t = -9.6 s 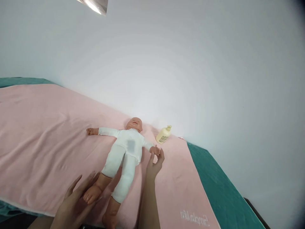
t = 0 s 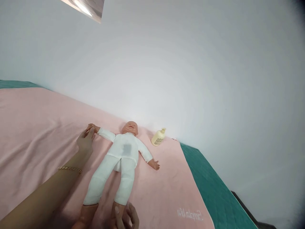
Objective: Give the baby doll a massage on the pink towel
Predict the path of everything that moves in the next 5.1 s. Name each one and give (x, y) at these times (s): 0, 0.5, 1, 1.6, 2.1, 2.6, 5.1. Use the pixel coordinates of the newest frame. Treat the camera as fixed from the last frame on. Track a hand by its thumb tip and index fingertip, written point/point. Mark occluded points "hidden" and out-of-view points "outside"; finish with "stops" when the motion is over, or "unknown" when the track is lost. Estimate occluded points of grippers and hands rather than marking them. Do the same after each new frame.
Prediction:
left hand: (93, 129)/(92, 128) (112, 138)/(111, 133) (119, 148)/(121, 145) (104, 134)/(103, 130) unknown

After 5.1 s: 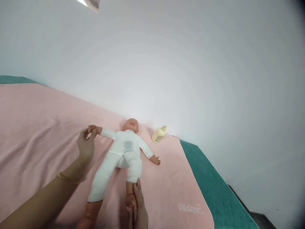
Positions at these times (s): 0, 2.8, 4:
left hand: (96, 129)/(93, 129) (114, 138)/(113, 133) (93, 130)/(93, 130)
right hand: (129, 203)/(132, 187) (129, 195)/(134, 184) (121, 220)/(122, 205)

